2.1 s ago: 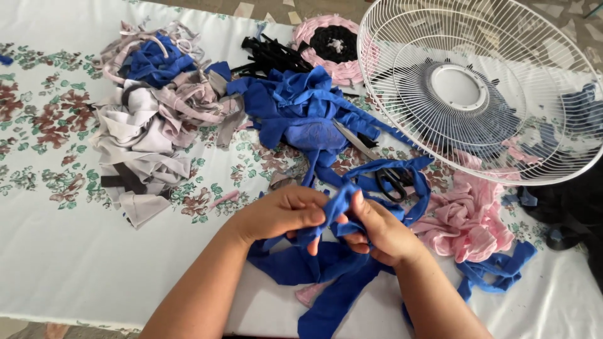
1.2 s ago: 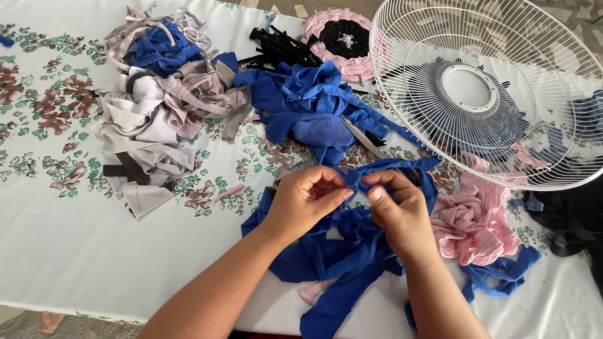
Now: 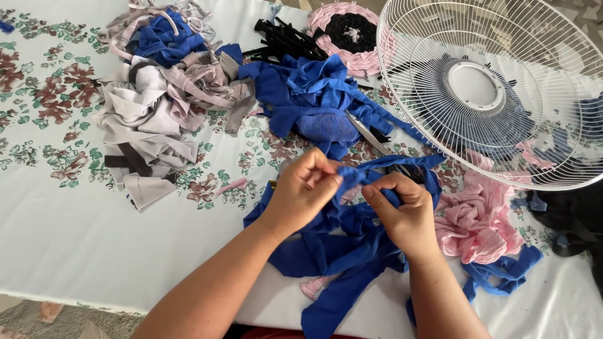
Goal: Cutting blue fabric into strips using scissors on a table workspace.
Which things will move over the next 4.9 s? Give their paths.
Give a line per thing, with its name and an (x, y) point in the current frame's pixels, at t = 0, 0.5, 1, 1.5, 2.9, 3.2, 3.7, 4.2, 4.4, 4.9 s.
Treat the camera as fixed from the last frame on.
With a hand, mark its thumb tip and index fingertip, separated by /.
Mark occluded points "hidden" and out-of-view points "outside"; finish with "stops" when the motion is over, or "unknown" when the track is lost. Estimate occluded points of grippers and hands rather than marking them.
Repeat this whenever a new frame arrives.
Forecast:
long blue fabric strip: (351, 175) (348, 179) (329, 195) (325, 191) (358, 176) (364, 191) (362, 180) (356, 188) stops
left hand: (339, 179)/(333, 174) (350, 191)/(340, 170) (332, 170)/(318, 161) (305, 159)/(298, 148) (315, 163)/(308, 153) (355, 204)/(354, 192) (345, 185)/(346, 175) (341, 191)/(343, 181) (355, 190)/(356, 181) (354, 194)/(354, 184)
right hand: (364, 189)/(369, 196) (357, 193)/(361, 188) (327, 238)/(321, 225) (339, 221)/(340, 204) (407, 189)/(417, 150) (379, 187)/(380, 177) (364, 187)/(374, 158) (369, 181)/(371, 174) (364, 182)/(374, 171) (373, 180)/(376, 164)

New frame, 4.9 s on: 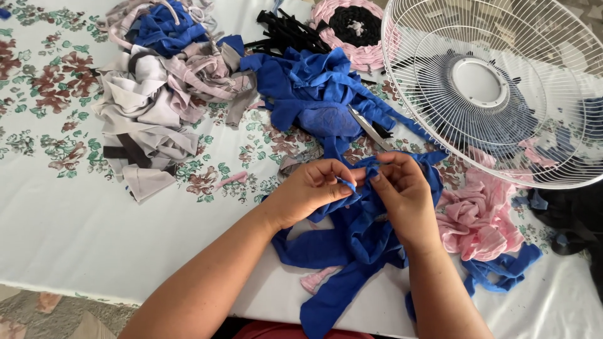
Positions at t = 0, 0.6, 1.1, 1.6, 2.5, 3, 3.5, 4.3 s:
long blue fabric strip: (362, 183) (355, 182) (345, 188) (353, 177) (341, 177) (372, 174) (340, 178) (356, 172)
left hand: (357, 189)/(357, 178) (355, 188)/(351, 177) (348, 170)/(347, 171) (352, 179)/(347, 164) (334, 158)/(332, 156) (337, 194)/(350, 183) (323, 163)/(328, 175) (314, 146)/(320, 150)
right hand: (375, 175)/(378, 159) (362, 184)/(360, 176) (356, 182)/(349, 177) (365, 179)/(362, 175) (353, 186)/(361, 158) (490, 160)/(480, 154) (369, 181)/(393, 141) (413, 176)/(423, 146)

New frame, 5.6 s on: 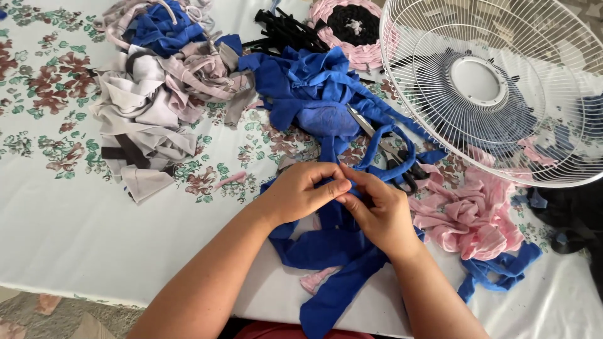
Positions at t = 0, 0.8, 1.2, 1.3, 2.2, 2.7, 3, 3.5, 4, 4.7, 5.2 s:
long blue fabric strip: (351, 188) (352, 189) (397, 163) (393, 156) (392, 156) (381, 171) (366, 173) (363, 166) (355, 173) (380, 164) (357, 185)
left hand: (346, 185)/(343, 197) (341, 190)/(343, 198) (321, 172)/(325, 181) (324, 165)/(326, 179) (322, 166)/(325, 180) (340, 181)/(341, 189) (339, 179)/(344, 184) (331, 167)/(325, 152) (358, 198)/(355, 147) (328, 175)/(334, 161) (341, 197)/(336, 179)
right hand: (334, 198)/(339, 169) (349, 192)/(349, 183) (503, 158)/(496, 166) (482, 152)/(480, 158) (450, 154)/(465, 146) (429, 163)/(416, 165) (377, 173)/(386, 145) (393, 166)/(387, 168) (362, 183)/(360, 180) (450, 153)/(466, 157) (379, 171)/(374, 203)

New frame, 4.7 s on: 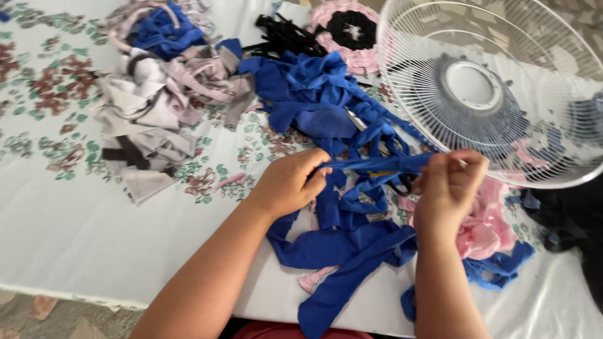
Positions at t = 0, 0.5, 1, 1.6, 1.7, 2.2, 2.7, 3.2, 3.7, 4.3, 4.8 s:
long blue fabric strip: (375, 164) (354, 185) (374, 173) (325, 131) (340, 140) (379, 189) (402, 189) (349, 173) (387, 160) (372, 180) (360, 192)
left hand: (325, 175)/(330, 162) (337, 197)/(333, 179) (327, 164)/(319, 168) (204, 102)/(225, 107) (177, 114)/(206, 104) (322, 172)/(315, 174) (306, 188)/(314, 142) (288, 166)/(292, 156) (236, 114)/(233, 100) (275, 157)/(282, 121) (351, 217)/(355, 152)
right hand: (442, 153)/(457, 157) (374, 171)/(370, 203) (399, 157)/(391, 189) (429, 165)/(426, 151) (474, 156)/(476, 149) (377, 186)/(389, 160) (411, 200)/(420, 172) (354, 174)/(366, 159) (424, 170)/(445, 179) (385, 183)/(402, 189) (358, 182)/(373, 172)

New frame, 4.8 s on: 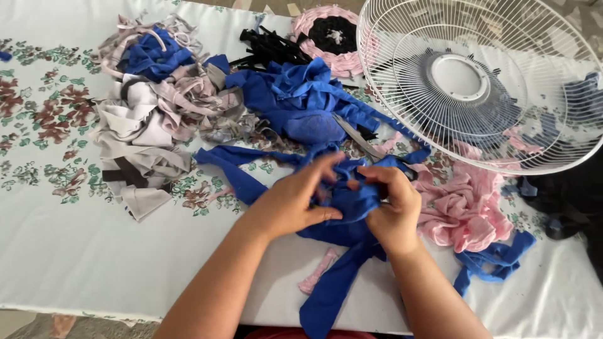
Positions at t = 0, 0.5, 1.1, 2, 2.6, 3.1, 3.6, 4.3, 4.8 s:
long blue fabric strip: (347, 193) (354, 176) (308, 130) (294, 133) (316, 162) (298, 147) (299, 183) (350, 180) (348, 173)
left hand: (341, 218)/(338, 154) (295, 176)/(291, 183) (199, 114)/(186, 125) (139, 131)/(165, 136) (298, 154)/(308, 165) (255, 130)/(223, 117) (266, 181)/(262, 193) (343, 197)/(342, 179) (351, 188)/(345, 175)
right hand: (345, 183)/(358, 172) (417, 153)/(419, 151) (444, 165)/(457, 137) (467, 174)/(473, 128) (367, 194)/(364, 154) (393, 164)/(388, 149) (351, 192)/(345, 171) (377, 174)/(386, 143) (376, 167)/(382, 139)

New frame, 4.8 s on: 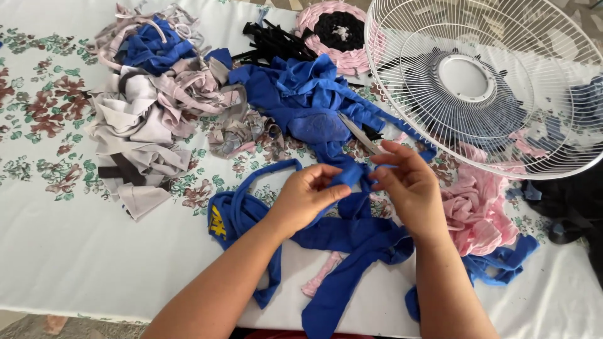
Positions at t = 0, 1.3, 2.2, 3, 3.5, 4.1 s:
long blue fabric strip: (349, 176) (346, 188) (346, 183) (304, 169) (347, 191) (284, 167)
black-handled scissors: (373, 149) (373, 149) (373, 149) (377, 145) (400, 148) (328, 192)
left hand: (352, 192)/(345, 177) (343, 197)/(339, 187) (344, 190)/(339, 181) (310, 150)/(309, 147) (350, 209)/(346, 180) (284, 142)/(287, 138)
right hand: (377, 170)/(384, 142) (348, 193)/(353, 185) (369, 176)/(356, 173) (382, 180)/(393, 164) (355, 191)/(376, 177) (328, 220)/(328, 200)

